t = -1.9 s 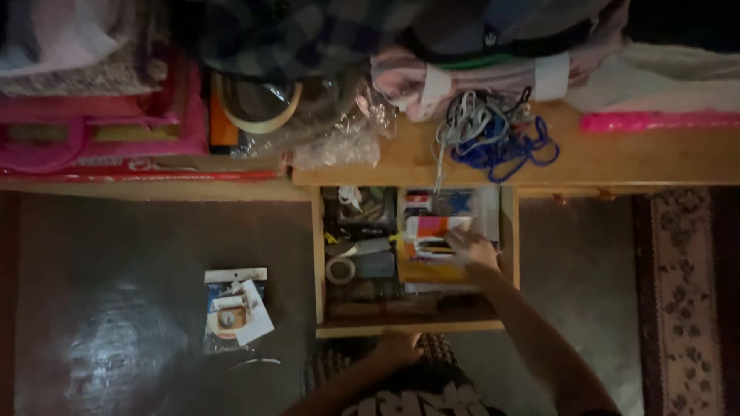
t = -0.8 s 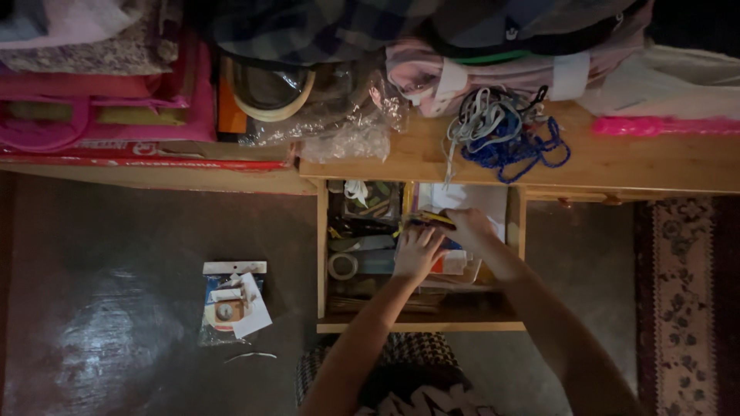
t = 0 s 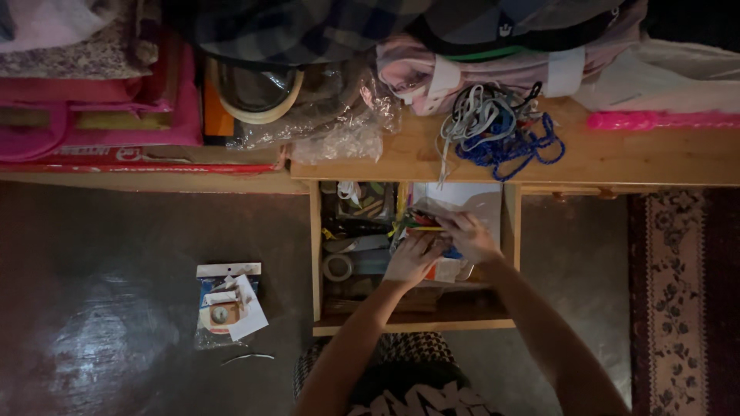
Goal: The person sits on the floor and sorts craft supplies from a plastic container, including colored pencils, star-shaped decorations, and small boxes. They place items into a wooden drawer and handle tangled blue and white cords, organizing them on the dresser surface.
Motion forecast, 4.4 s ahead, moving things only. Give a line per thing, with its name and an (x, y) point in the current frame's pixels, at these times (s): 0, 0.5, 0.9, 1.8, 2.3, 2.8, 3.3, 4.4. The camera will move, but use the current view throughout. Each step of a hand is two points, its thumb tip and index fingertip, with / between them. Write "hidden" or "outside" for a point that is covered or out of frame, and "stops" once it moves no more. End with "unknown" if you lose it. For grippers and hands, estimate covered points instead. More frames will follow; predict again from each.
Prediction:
wooden drawer: (415, 259) (415, 259) (415, 259) (415, 259) (415, 259) (420, 267) (414, 229) (413, 212)
bunch of colored pencils: (425, 222) (425, 222) (433, 218) (441, 218) (447, 200) hidden hidden hidden
clear plastic container: (437, 253) (437, 253) (437, 253) (442, 238) (449, 213) (446, 208) hidden hidden
small orange and white box: (435, 269) (435, 269) (435, 269) (448, 248) (451, 220) (446, 212) hidden hidden
left hand: (438, 257)/(446, 241) (396, 231)/(406, 214) (401, 228)/(415, 217) (421, 260)/(440, 248) (431, 340)/(434, 323) (424, 338)/(423, 335) (422, 277)/(425, 263) (428, 205)/(436, 171)
right hand: (452, 236)/(441, 219) (447, 235)/(446, 225) (447, 230)/(447, 223) (482, 224)/(481, 213) (490, 192)/(491, 192) (466, 233)/(471, 218) (472, 220)/(470, 197) (473, 174)/(493, 159)

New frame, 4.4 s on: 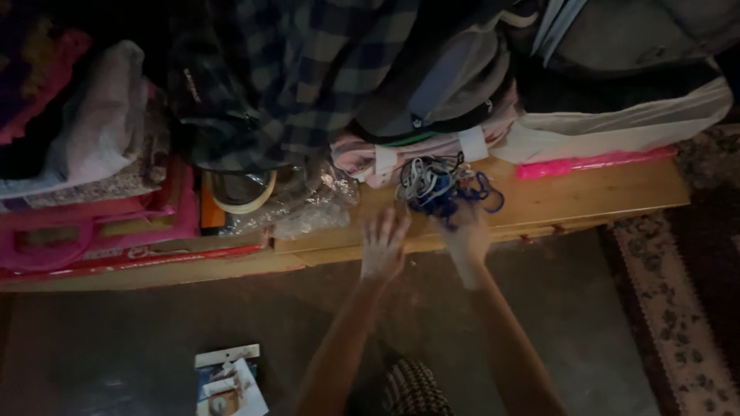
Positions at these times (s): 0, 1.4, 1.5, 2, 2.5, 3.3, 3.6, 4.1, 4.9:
blue cord: (460, 200) (498, 257) (488, 248) (473, 273) (426, 303) (372, 290) (395, 302) (424, 385) (423, 307)
left hand: (407, 251)/(408, 222) (495, 248)/(495, 237) (468, 239)/(468, 236) (476, 257)/(477, 248) (390, 287)/(395, 287) (341, 318)/(347, 303) (374, 327)/(376, 297) (424, 322)/(428, 309) (340, 315)/(349, 301)
right hand: (440, 221)/(455, 208) (559, 224)/(557, 222) (575, 223)/(569, 220) (463, 285)/(460, 252) (453, 289)/(449, 285) (452, 246)/(451, 249) (443, 272)/(444, 272) (433, 281)/(434, 280) (435, 289)/(422, 279)

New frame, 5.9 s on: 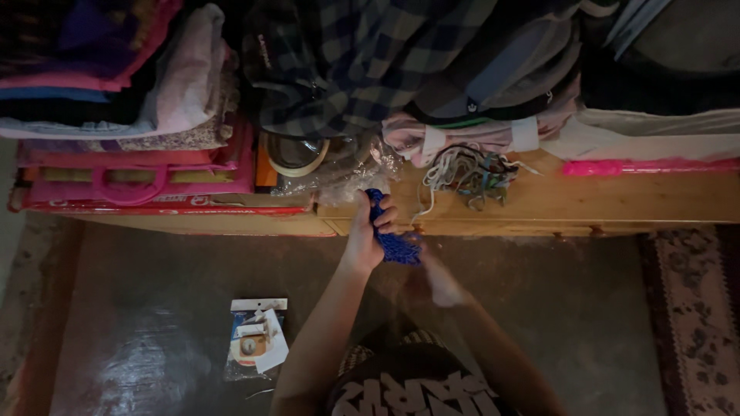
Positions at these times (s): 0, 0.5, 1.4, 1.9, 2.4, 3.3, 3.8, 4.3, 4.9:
blue cord: (391, 237) (391, 249) (384, 255) (401, 263) (396, 260) (416, 268) (387, 256) (381, 244) (399, 252)
left hand: (357, 194)/(375, 204) (386, 231)/(394, 235) (381, 245)/(373, 241) (396, 267)/(398, 248) (389, 263)/(383, 253) (406, 271)/(404, 260) (385, 260)/(379, 252) (372, 250)/(367, 232) (388, 256)/(384, 250)
right hand: (424, 251)/(407, 255) (421, 256)/(421, 257) (394, 271)/(395, 266) (396, 248)/(394, 238) (399, 234)/(392, 235) (399, 227)/(397, 222) (392, 266)/(386, 258) (401, 246)/(401, 240) (407, 250)/(404, 241)

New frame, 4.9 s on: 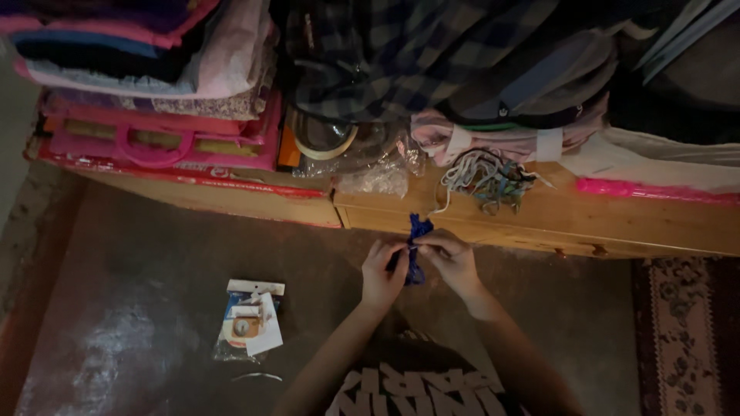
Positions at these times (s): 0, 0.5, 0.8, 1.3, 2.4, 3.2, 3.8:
wooden drawer: (425, 225) (425, 225) (425, 225) (425, 225) (423, 229) (420, 258) (432, 280)
blue cord: (415, 248) (416, 255) (413, 254) (418, 253) (466, 278) (459, 257) (398, 232)
left hand: (405, 251)/(402, 244) (410, 258)/(406, 245) (411, 256)/(408, 247) (415, 254)/(415, 244) (427, 259)/(426, 241) (427, 307)/(422, 306) (426, 349)/(427, 343)
right hand: (422, 248)/(421, 239) (421, 256)/(423, 249) (421, 255)/(426, 251) (427, 257)/(431, 253) (456, 270)/(458, 261) (464, 254)/(470, 249) (406, 224)/(411, 223)

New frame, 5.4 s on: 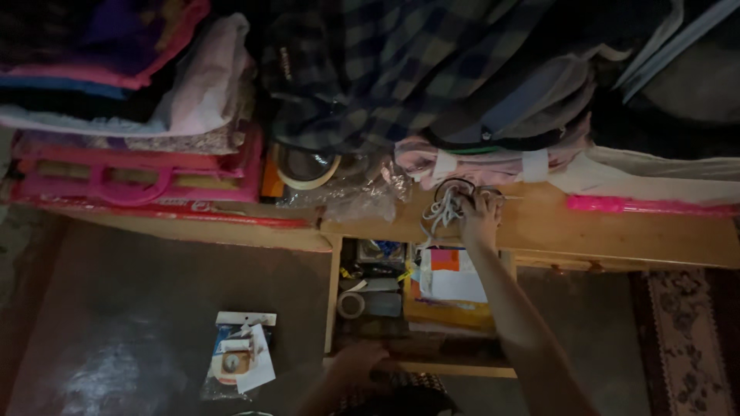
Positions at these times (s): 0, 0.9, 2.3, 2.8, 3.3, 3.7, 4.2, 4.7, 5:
wooden drawer: (423, 305) (423, 305) (423, 305) (420, 292) (432, 294) (433, 284) (420, 239) (409, 236) (407, 243)
tangled white and grey cords: (462, 205) (380, 240) (381, 248) (369, 242) (380, 242) (387, 237) hidden hidden hidden
left hand: (389, 372)/(384, 356) (379, 374)/(381, 369) (365, 255)/(366, 233) (415, 362)/(409, 346) (352, 243)/(354, 236) (374, 239)/(375, 234) (385, 260)/(393, 220) (380, 230)/(387, 206) (358, 295)/(367, 271)
right hand: (462, 216)/(459, 196) (386, 263)/(379, 249) (450, 270)/(445, 260) (437, 266)/(437, 254) (397, 373)/(394, 345) (418, 340)/(419, 332) (417, 243)/(421, 213) (419, 232)/(425, 206) (444, 245)/(456, 230)

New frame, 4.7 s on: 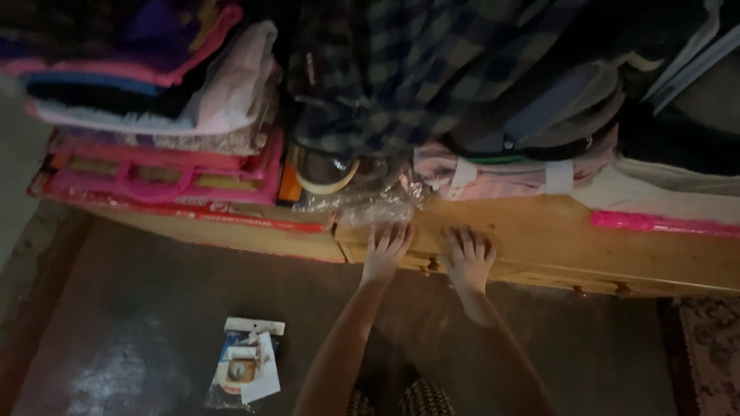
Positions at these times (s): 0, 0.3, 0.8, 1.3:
left hand: (401, 249)/(412, 225) (373, 314)/(384, 289) outside outside
right hand: (442, 254)/(451, 228) (469, 273)/(484, 259) outside outside

